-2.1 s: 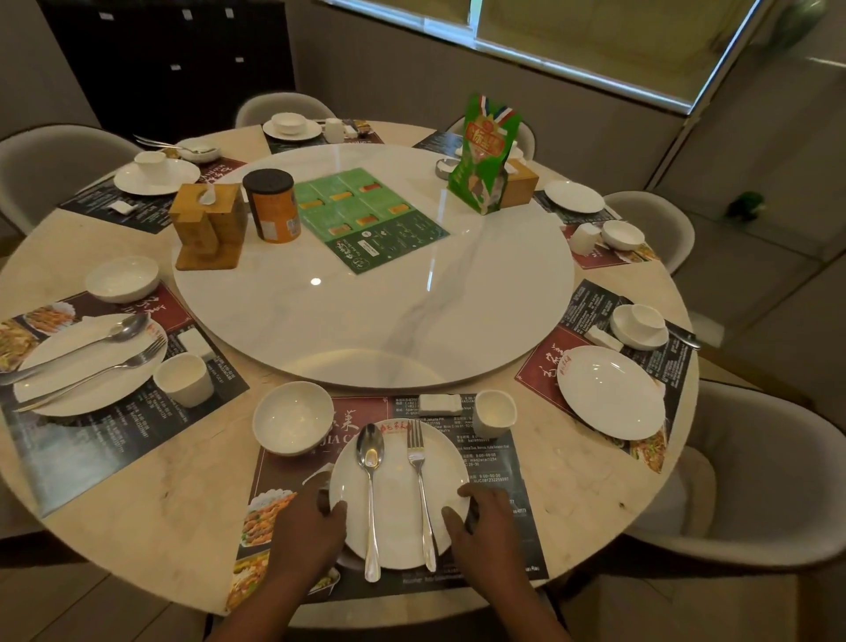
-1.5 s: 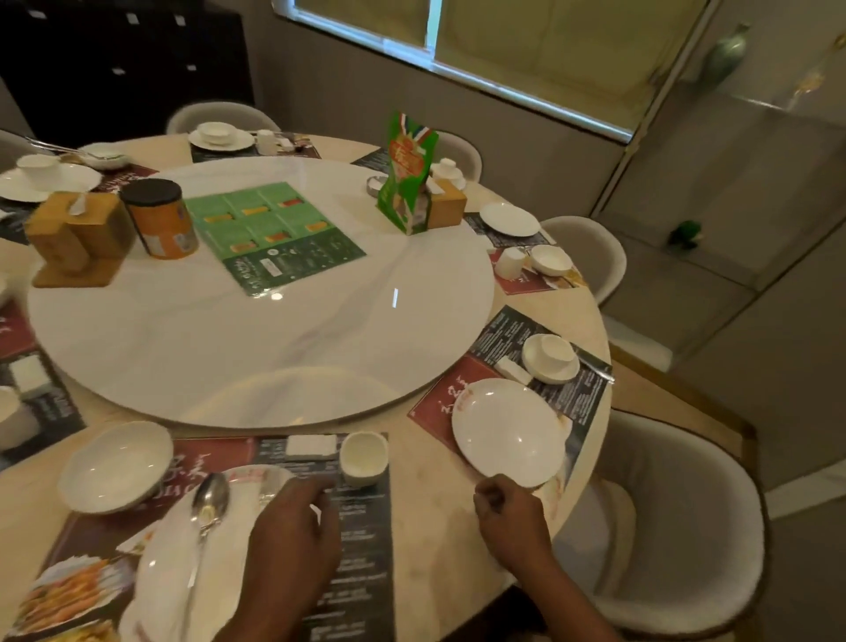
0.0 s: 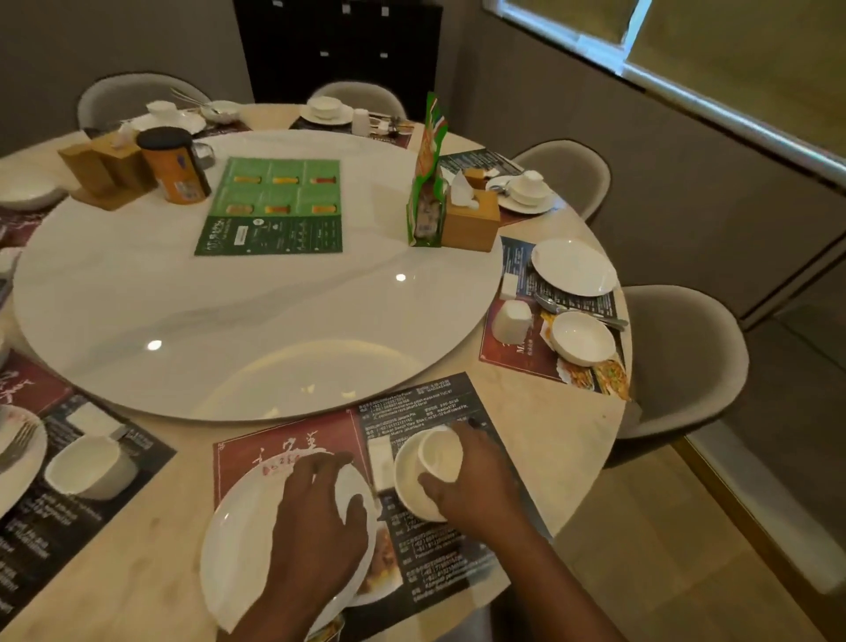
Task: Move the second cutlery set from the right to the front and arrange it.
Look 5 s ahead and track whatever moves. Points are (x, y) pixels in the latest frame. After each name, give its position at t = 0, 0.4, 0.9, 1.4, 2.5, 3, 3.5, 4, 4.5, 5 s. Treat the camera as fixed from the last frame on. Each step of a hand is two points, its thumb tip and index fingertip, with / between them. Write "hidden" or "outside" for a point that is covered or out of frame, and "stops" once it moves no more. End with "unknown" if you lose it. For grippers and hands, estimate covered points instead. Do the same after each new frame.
small white cup: (443, 454) (464, 374) (457, 391) (452, 396) (461, 391) stops
white chopstick rest: (382, 463) (382, 463) (382, 463) (382, 463) (391, 422) (395, 407) (392, 407) (400, 405) stops
small white bowl: (426, 479) (426, 479) (426, 479) (426, 479) (426, 479) (426, 479) (426, 479) (437, 474) (341, 497) (104, 598)
left hand: (360, 498)/(354, 455) (356, 498)/(346, 455) (350, 513)/(329, 471) (346, 514)/(323, 473) (297, 521)/(267, 489) (285, 533)/(254, 497) (272, 540)/(240, 506) (330, 525)/(315, 490) (290, 508)/(277, 472) (37, 627)/(36, 586)
right hand: (419, 474)/(448, 418) (456, 396)/(463, 343) (455, 412)/(449, 358) (444, 404)/(425, 354) (402, 422)/(388, 404) (402, 410)/(402, 386) (397, 409)/(389, 393) (463, 483)/(466, 451) (380, 490)/(376, 456) (132, 582)/(150, 528)

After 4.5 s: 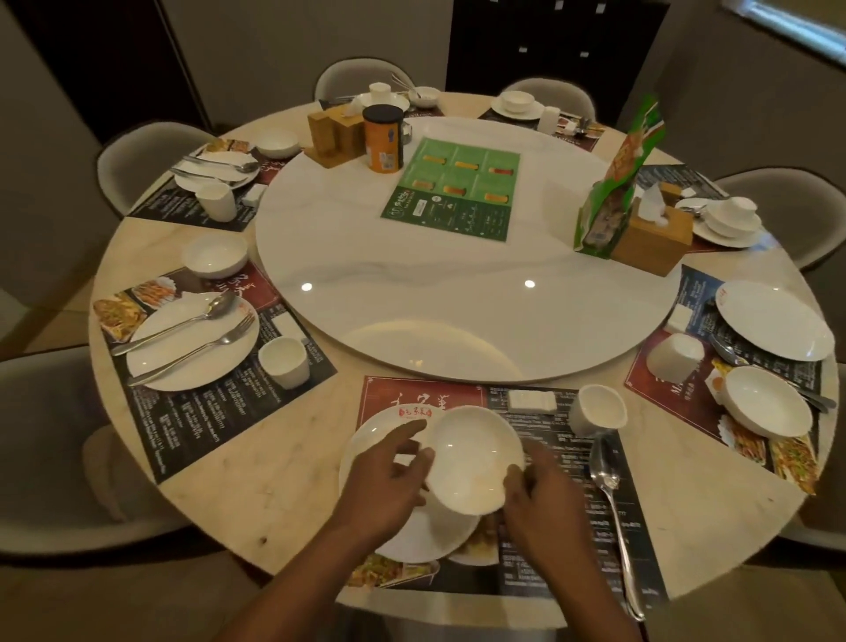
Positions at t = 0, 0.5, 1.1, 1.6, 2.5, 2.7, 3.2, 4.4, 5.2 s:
white plate with red logo: (407, 487) (407, 487) (407, 487) (410, 482) (492, 495) stops
small white bowl: (471, 459) (276, 459) stops
metal spoon: (615, 514) (615, 514) (615, 514) (615, 514) (615, 514) (615, 514) (615, 514) (714, 554) (551, 509)
metal fork: (613, 519) (613, 519) (613, 519) (613, 519) hidden hidden hidden (620, 537) (474, 511)
left hand: (430, 450)/(423, 415) (239, 459)/(242, 430) (247, 447)/(252, 425) (352, 477)/(345, 444) (439, 496)/(426, 462) (439, 493)/(423, 465) (438, 493)/(421, 466) (623, 523)/(604, 493) (477, 489)/(472, 480)
right hand: (509, 468)/(510, 436) (300, 456)/(317, 421) (304, 448)/(325, 422) (469, 474)/(482, 454) (557, 487)/(559, 460) (558, 487)/(558, 460) (569, 482)/(569, 469) (692, 544)/(699, 536) (536, 503)/(534, 491)

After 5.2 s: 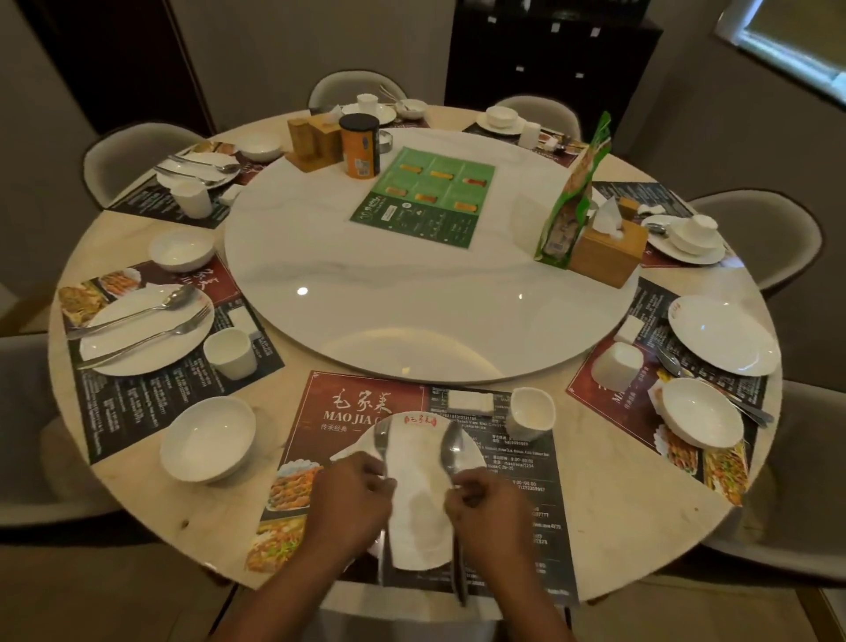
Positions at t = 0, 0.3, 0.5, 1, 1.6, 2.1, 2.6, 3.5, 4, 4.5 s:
metal spoon: (455, 500) (392, 487) (383, 480) (368, 473) (376, 473) (376, 478) (377, 475) (375, 478) (342, 462) (342, 462)
metal fork: (383, 500) (328, 493) (323, 492) (345, 467) (435, 479) (434, 487) (436, 488) (437, 489) (440, 498) (440, 498)
left hand: (393, 480)/(389, 472) (339, 477)/(335, 478) (333, 478)/(332, 480) (358, 458)/(348, 460) (429, 471)/(419, 462) (399, 487)/(398, 465) (397, 487)/(396, 461) (399, 493)/(399, 468) (282, 439)/(285, 426) (182, 446)/(184, 417)
right hand: (450, 497)/(448, 485) (392, 481)/(393, 466) (388, 474)/(391, 462) (388, 460)/(392, 459) (428, 492)/(432, 475) (428, 493)/(438, 478) (430, 496)/(439, 482) (431, 501)/(438, 492) (306, 453)/(318, 419) (173, 480)/(243, 393)

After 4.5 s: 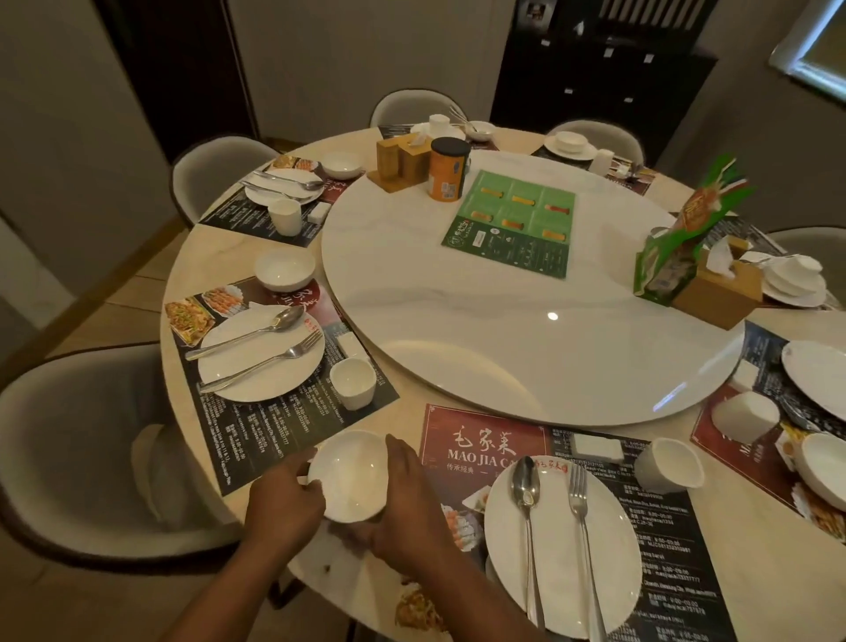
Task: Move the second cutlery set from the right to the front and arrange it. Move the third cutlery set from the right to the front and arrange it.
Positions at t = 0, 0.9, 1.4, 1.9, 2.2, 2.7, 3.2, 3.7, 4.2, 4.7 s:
small white bowl: (350, 477) (456, 437) stops
metal spoon: (845, 443) (845, 443) (845, 443) (845, 443) (845, 443) (845, 443) (845, 443) (845, 443) (845, 443) (831, 429)
left hand: (321, 484)/(316, 451) (426, 442)/(424, 415) (427, 442)/(420, 416) (422, 443)/(413, 431) (475, 520)/(485, 515) (488, 550)/(490, 522) (518, 554)/(517, 534) (804, 556)/(829, 544) outside outside
right hand: (330, 526)/(384, 432) (450, 481)/(480, 401) (455, 484)/(476, 406) (512, 463)/(527, 417) (640, 556)/(644, 534) (640, 573)/(640, 535) (676, 609)/(666, 581) outside/(845, 573) outside outside/(839, 431)

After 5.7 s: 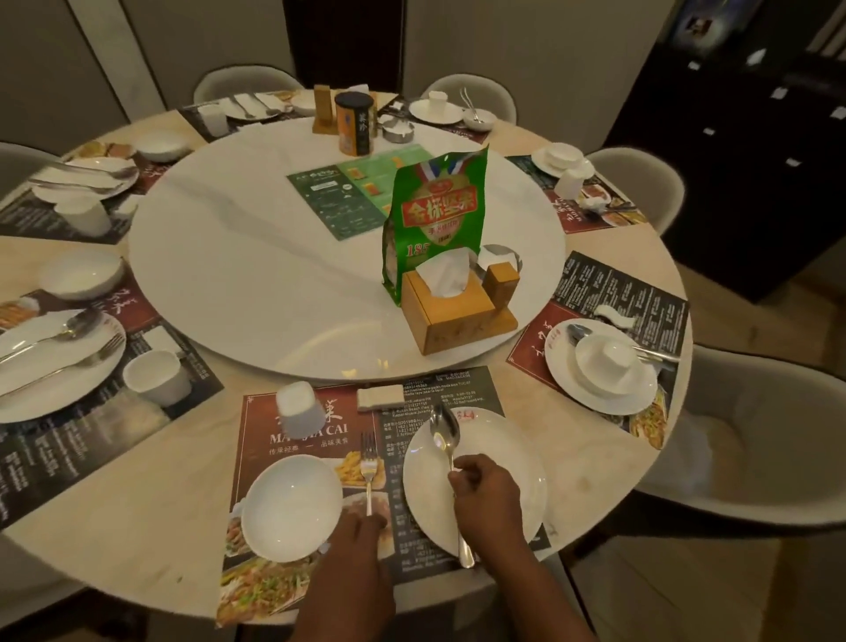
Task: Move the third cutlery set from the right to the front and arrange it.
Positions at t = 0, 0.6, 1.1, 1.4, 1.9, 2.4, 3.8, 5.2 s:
metal spoon: (453, 477) (445, 481) (449, 481) (447, 479) (448, 487) (447, 485) (449, 487) (411, 487)
metal fork: (369, 487) (370, 482) (396, 487) (442, 459) (495, 456) (491, 460) (495, 460) (465, 477)
left hand: (395, 549)/(391, 496) (404, 542)/(389, 498) (415, 510)/(412, 498) (455, 502)/(451, 493) (454, 496)/(446, 466) (461, 494)/(452, 464) (447, 498)/(440, 470) (413, 522)/(406, 498)
right hand: (454, 471)/(452, 461) (449, 470)/(443, 464) (445, 469)/(446, 457) (447, 472)/(449, 454) (504, 465)/(501, 451) (496, 466)/(497, 456) (493, 467)/(501, 453) (534, 477)/(531, 452)

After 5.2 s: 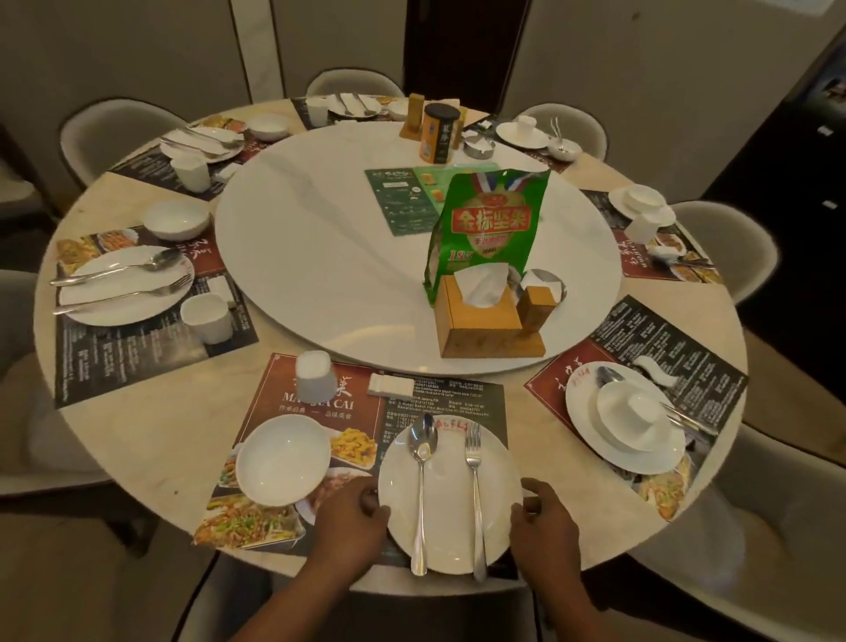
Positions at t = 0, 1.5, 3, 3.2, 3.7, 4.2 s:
white plate with red logo: (449, 494) (412, 489) stops
small white cup: (316, 376) (331, 345) (493, 403) stops
white chopstick rest: (391, 387) hidden (396, 381) (397, 385) (402, 389) (408, 398)
left hand: (386, 507)/(386, 483) (293, 336)/(301, 346) (372, 374)/(381, 377) (376, 388)/(382, 383) (387, 374)/(391, 367) (419, 379)/(379, 374)
right hand: (518, 504)/(523, 479) (322, 355)/(341, 320) (481, 431)/(508, 380) (489, 439)/(522, 388) (502, 451)/(525, 403) (502, 456)/(523, 412)

